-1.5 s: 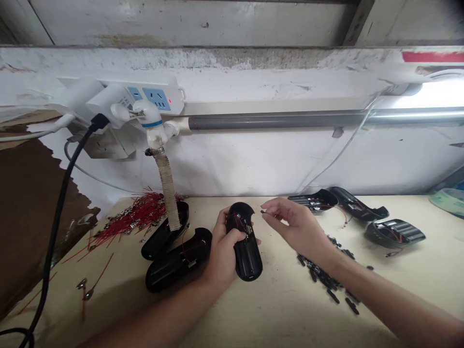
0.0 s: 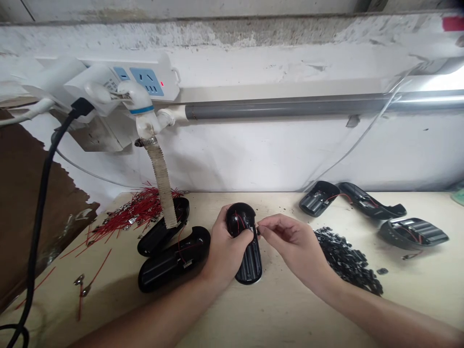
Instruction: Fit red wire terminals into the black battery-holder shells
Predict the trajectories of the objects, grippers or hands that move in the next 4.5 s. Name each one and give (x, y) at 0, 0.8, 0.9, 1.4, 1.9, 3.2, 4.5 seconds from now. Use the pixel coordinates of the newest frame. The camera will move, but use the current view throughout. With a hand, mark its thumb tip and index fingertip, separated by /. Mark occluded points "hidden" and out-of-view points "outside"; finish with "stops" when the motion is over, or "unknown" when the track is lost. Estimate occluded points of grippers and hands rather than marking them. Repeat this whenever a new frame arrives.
left hand: (251, 229)/(245, 216) (253, 230)/(245, 218) (252, 230)/(245, 219) (251, 230)/(245, 219) (251, 231)/(245, 218) (269, 248)/(234, 196) (270, 256)/(235, 196)
right hand: (259, 226)/(257, 228) (256, 228)/(255, 230) (256, 228)/(255, 229) (256, 229)/(255, 227) (255, 231)/(256, 229) (263, 237)/(261, 214) (261, 245)/(251, 208)

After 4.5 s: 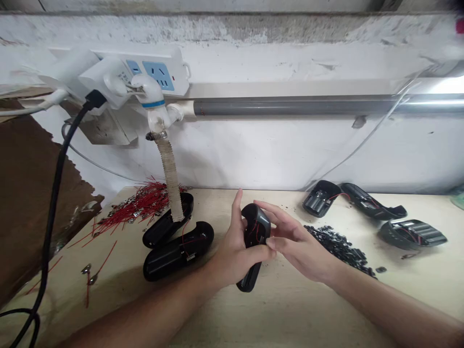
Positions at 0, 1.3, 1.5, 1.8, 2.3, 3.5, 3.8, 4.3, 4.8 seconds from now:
black battery-holder shell with red wire: (252, 245) (254, 246) (255, 246) (255, 246) (256, 244) (257, 240) (252, 233) (250, 241) (249, 245)
left hand: (274, 251)/(239, 193) (279, 254)/(253, 197) (279, 253)/(254, 196) (278, 255)/(256, 196) (279, 251)/(252, 196) (282, 243)/(249, 194) (276, 230)/(238, 191) (259, 226)/(244, 207) (261, 231)/(245, 212)
right hand: (265, 240)/(255, 204) (266, 242)/(256, 206) (265, 239)/(256, 205) (264, 240)/(256, 205) (268, 234)/(255, 201) (267, 221)/(258, 197) (266, 217)/(268, 223) (263, 224)/(265, 229) (260, 232)/(266, 236)

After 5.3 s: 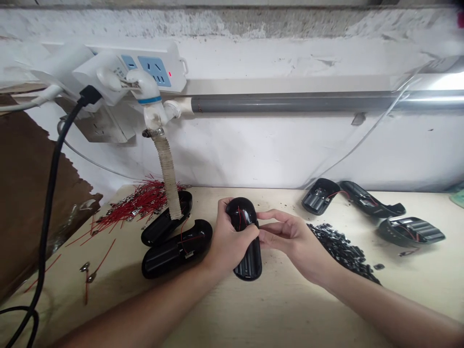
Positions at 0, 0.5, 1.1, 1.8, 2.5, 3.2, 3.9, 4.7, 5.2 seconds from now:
black battery-holder shell with red wire: (245, 240) (243, 232) (246, 219) (216, 215) stops
black battery-holder shell with red wire: (320, 195) (320, 195) (320, 195) (320, 195) (319, 197) (267, 252) (253, 245) stops
left hand: (253, 226)/(239, 207) (247, 216)/(232, 202) (252, 224)/(230, 191) (292, 286)/(288, 290) (290, 281)/(283, 287) (283, 246)/(261, 202) (265, 234)/(257, 219) (266, 226)/(257, 214) (266, 226)/(256, 212)
right hand: (256, 232)/(254, 220) (251, 244)/(245, 209) (254, 249)/(246, 215) (284, 194)/(278, 195) (338, 184)/(336, 190) (283, 210)/(282, 221) (311, 207)/(310, 209) (294, 227)/(282, 222) (284, 220)/(279, 219)

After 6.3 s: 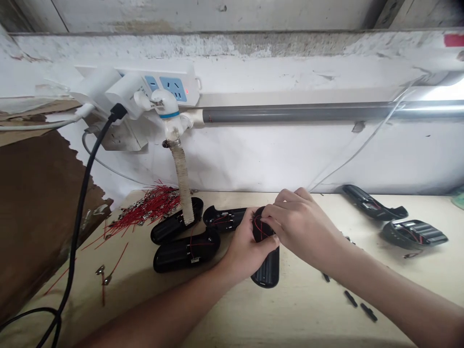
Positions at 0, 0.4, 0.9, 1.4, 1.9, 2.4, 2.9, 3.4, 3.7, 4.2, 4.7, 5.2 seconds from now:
black battery-holder shell with red wire: (265, 248) (264, 248) (264, 246) (263, 244) (261, 243) (256, 237) (259, 239) stops
small black plastic insert: hidden hidden hidden (307, 234) (300, 224) (270, 228) (272, 230) (275, 230) (273, 229) stops
left hand: (281, 237)/(270, 219) (279, 238)/(268, 217) (276, 235)/(266, 217) (275, 232)/(266, 217) (273, 232)/(264, 218) (260, 228)/(253, 215) (264, 229)/(258, 215) (267, 232)/(261, 216) (266, 232)/(261, 216) (265, 231)/(259, 216) stops
right hand: (270, 215)/(273, 227) (270, 217)/(274, 229) (307, 192)/(302, 194) (309, 230)/(306, 237) (305, 224)/(306, 228) (270, 226)/(268, 228) (274, 231)/(269, 230) (277, 230)/(279, 227) (274, 231)/(271, 232) stops

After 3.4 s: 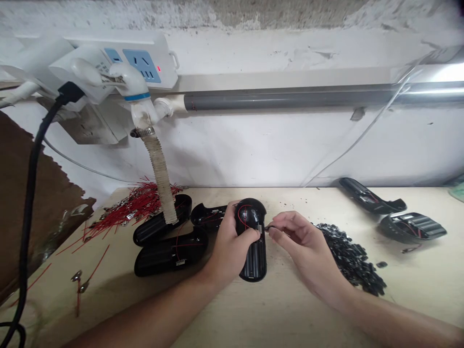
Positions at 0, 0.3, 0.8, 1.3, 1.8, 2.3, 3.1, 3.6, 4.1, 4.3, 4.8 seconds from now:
black battery-holder shell with red wire: (252, 240) (251, 239) (251, 239) (251, 240) (250, 240) (251, 241) (253, 246) stops
left hand: (258, 230)/(253, 214) (257, 230)/(253, 213) (257, 229)/(251, 213) (257, 231)/(251, 215) (255, 229)/(250, 216) (276, 241)/(254, 206) (275, 258)/(262, 208) (277, 260)/(262, 208) (278, 263)/(262, 206) (279, 267)/(265, 211) (276, 264)/(269, 221)
right hand: (269, 228)/(272, 225) (265, 230)/(264, 230) (266, 228)/(262, 224) (266, 228)/(263, 229) (266, 231)/(262, 228) (271, 235)/(271, 235) (271, 243)/(257, 214) (271, 243)/(258, 211) (270, 245)/(260, 215) stops

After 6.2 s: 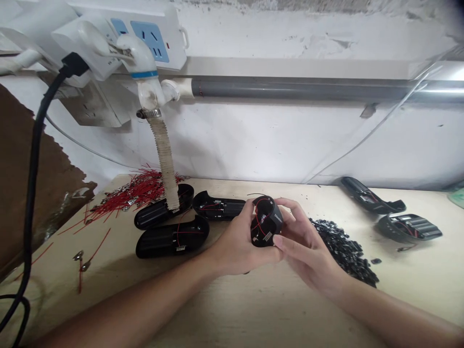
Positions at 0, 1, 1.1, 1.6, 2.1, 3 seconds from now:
left hand: (285, 254)/(275, 213) (282, 248)/(275, 214) (280, 247)/(274, 214) (290, 259)/(275, 203) (296, 257)/(278, 212) (265, 231)/(261, 195)
right hand: (274, 235)/(273, 206) (273, 234)/(267, 196) (272, 234)/(266, 195) (273, 233)/(268, 198) (278, 241)/(267, 199) (277, 216)/(268, 200)

